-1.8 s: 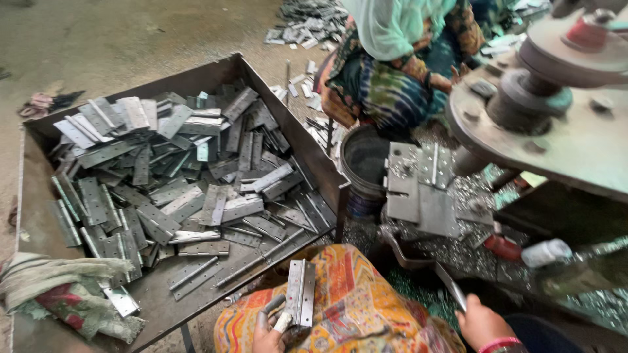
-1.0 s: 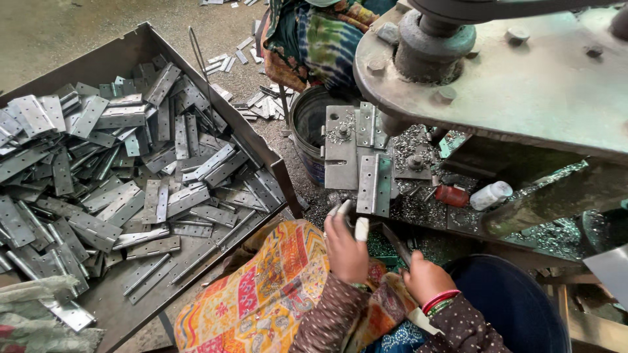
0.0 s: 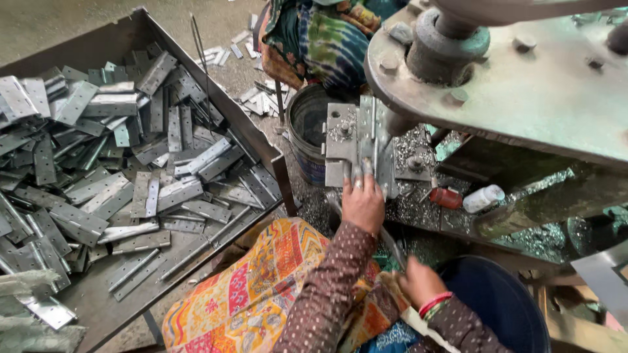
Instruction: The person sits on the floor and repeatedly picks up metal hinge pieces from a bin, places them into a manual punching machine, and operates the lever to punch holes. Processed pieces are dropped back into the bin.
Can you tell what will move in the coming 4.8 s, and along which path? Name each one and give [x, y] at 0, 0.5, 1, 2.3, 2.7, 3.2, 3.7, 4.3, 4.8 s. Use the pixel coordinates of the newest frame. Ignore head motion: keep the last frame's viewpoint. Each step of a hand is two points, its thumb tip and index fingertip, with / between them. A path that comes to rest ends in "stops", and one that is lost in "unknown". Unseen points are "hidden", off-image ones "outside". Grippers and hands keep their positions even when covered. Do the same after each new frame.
metal machine lever: [390, 245] [394, 243] [393, 237] [398, 234] [398, 237] [385, 248] [386, 247] stops
steel hinge: [376, 161] [376, 144] [376, 126] [345, 160] [378, 170] [373, 160] [372, 146] [374, 135] [367, 125]
left hand: [374, 188]/[372, 180] [378, 179]/[374, 174] [375, 157]/[374, 156] [379, 174]/[373, 158] [384, 196]/[371, 177] [369, 189]/[365, 173] [368, 180]/[364, 169] [371, 175]/[371, 158] [366, 159]/[363, 151]
right hand: [392, 274]/[404, 271] [392, 272]/[408, 267] [392, 273]/[409, 267] [406, 250]/[414, 238] [405, 253]/[412, 239] [387, 271]/[398, 259] [390, 267]/[402, 257] [392, 270]/[403, 263] [389, 265]/[403, 260]

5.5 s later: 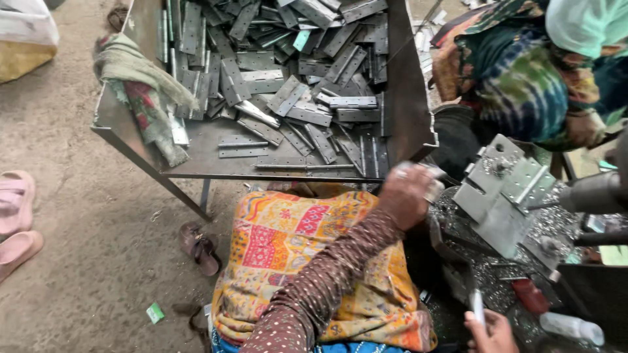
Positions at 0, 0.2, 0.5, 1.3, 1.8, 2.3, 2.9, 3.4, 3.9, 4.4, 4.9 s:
metal machine lever: [472, 292] [473, 291] [477, 284] [472, 288] [469, 285] [475, 287] [474, 288] [474, 288] [473, 291] [448, 297] [447, 298]
steel hinge: [528, 184] [528, 184] [528, 184] [528, 184] [528, 184] [528, 184] [528, 184] [528, 184] [528, 184] [544, 176] hidden
steel hinge: [321, 143] [321, 143] [321, 135] [320, 146] [494, 175] [508, 220] [502, 224] [495, 233] [505, 225] [511, 218] [515, 207]
left hand: [431, 190]/[435, 176] [348, 152]/[338, 134] [326, 141]/[319, 133] [321, 145]/[308, 134] [480, 193]/[496, 173] [492, 228]/[508, 216] [500, 243]/[505, 218] [495, 235]/[489, 212] [499, 249]/[505, 230] [497, 239]/[502, 228] [500, 233]/[502, 226]
right hand: [456, 314]/[471, 313] [453, 308]/[476, 300] [448, 299]/[470, 294] [456, 309]/[480, 304] [453, 307]/[476, 314] [457, 305]/[481, 313] [456, 306]/[480, 313] [456, 307]/[481, 315] [455, 309]/[479, 314] [432, 310]/[449, 312] [434, 311]/[452, 316]

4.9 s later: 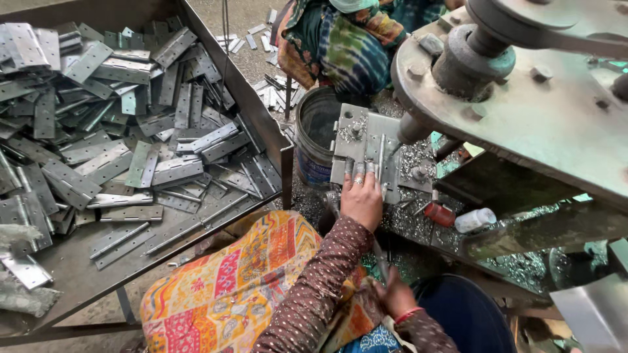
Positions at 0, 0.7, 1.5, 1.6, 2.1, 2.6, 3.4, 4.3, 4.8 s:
metal machine lever: [381, 260] [384, 251] [384, 244] [384, 246] [389, 244] [376, 262] [384, 244] [382, 254] [397, 241]
steel hinge: [381, 157] [383, 133] [387, 194] [394, 189] [362, 161] [381, 172] [384, 145] [378, 137] [378, 137]
left hand: [373, 190]/[372, 183] [376, 160]/[374, 157] [377, 208]/[378, 196] [384, 193]/[383, 188] [364, 180]/[349, 164] [375, 199]/[372, 184] [378, 171]/[377, 170] [374, 176]/[366, 165] [191, 172]/[177, 150]
right hand: [376, 278]/[392, 271] [375, 281]/[390, 274] [396, 259]/[406, 245] [396, 259]/[405, 246] [397, 261]/[403, 251] [374, 280]/[388, 267] [376, 279]/[392, 272] [375, 280]/[387, 262] [388, 254]/[401, 245]

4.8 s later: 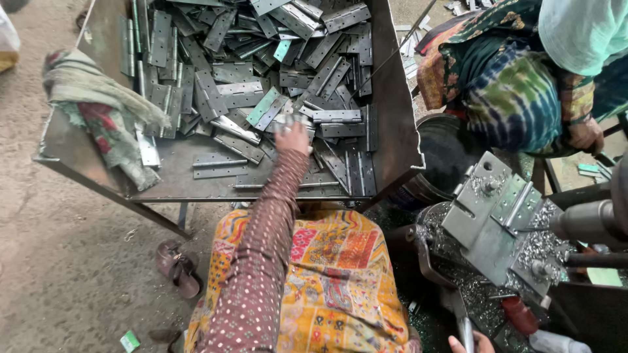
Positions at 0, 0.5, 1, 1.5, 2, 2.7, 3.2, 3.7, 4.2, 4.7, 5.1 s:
metal machine lever: [461, 314] [463, 318] [452, 312] [451, 321] [456, 319] [434, 311] [438, 313] [444, 313] [443, 312] [456, 321] [456, 317]
steel hinge: [516, 205] [516, 205] [516, 205] [516, 205] [522, 197] [523, 191] hidden hidden hidden hidden hidden
steel hinge: [292, 126] [303, 167] [330, 165] [500, 250] [510, 250] [507, 240] [512, 225] [524, 212] [525, 213] [522, 272] [487, 223]
left hand: [301, 139]/[301, 114] [296, 170]/[294, 157] [309, 175]/[314, 152] [479, 283]/[482, 248] [491, 276]/[488, 248] [484, 255]/[481, 242] [485, 248]/[481, 242] [491, 235]/[488, 234] [492, 242]/[489, 236] [512, 277]/[512, 271] [465, 237]/[482, 232]
right hand: [446, 321]/[461, 320] [450, 326]/[465, 324] [443, 335]/[458, 329] [441, 333]/[458, 327] [442, 331]/[461, 326] [414, 336]/[430, 338] [415, 337]/[433, 341] [414, 336]/[433, 340] [436, 335]/[452, 336] [451, 333]/[467, 326] [452, 336]/[468, 329]

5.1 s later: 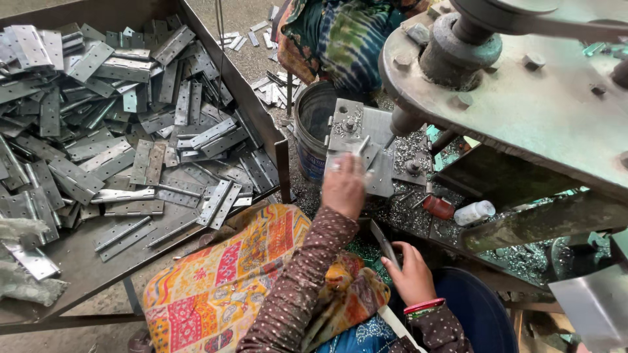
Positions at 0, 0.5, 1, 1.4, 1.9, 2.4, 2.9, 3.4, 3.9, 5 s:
steel hinge: [359, 157] [375, 164] [373, 147] [378, 140] [377, 132] [376, 131] [376, 131] [376, 131] [382, 124] hidden
steel hinge: [219, 204] [219, 204] [219, 204] [219, 204] [219, 204] [219, 204] [218, 199] [354, 161] [379, 169] [379, 137]
left hand: [353, 177]/[364, 166] [374, 197]/[368, 183] [369, 172]/[368, 164] [375, 169]/[372, 169] [371, 166]/[371, 163] [307, 181]/[300, 168] [215, 209]/[216, 204] [353, 198]/[350, 182] [377, 197]/[372, 179] [375, 166]/[373, 162]
right hand: [385, 258]/[396, 246] [374, 267]/[388, 257] [376, 267]/[390, 264] [376, 272]/[391, 268] [376, 273]/[392, 270] [378, 272]/[393, 271] [381, 266]/[399, 259] [379, 264]/[396, 258] [382, 264]/[399, 258] [375, 271]/[390, 266]

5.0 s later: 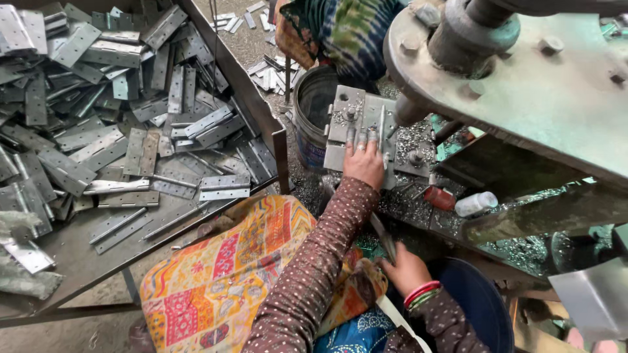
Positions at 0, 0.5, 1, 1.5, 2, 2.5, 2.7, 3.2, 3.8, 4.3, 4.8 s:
metal machine lever: [383, 235] [380, 241] [380, 241] [385, 247] [381, 244] [374, 254] [380, 246] [380, 240] [373, 251] [372, 250] [384, 242]
steel hinge: [381, 132] [379, 120] [371, 154] [387, 169] [364, 172] [374, 163] [373, 165] [374, 145] [380, 135] [377, 121] [382, 124]
left hand: [376, 162]/[374, 158] [375, 149]/[372, 147] [371, 190]/[365, 180] [399, 187]/[394, 182] [365, 189]/[360, 177] [367, 182]/[364, 176] [367, 187]/[364, 177] [369, 165]/[366, 159] [375, 162]/[371, 155] [373, 147]/[368, 141] [252, 194]/[235, 173]

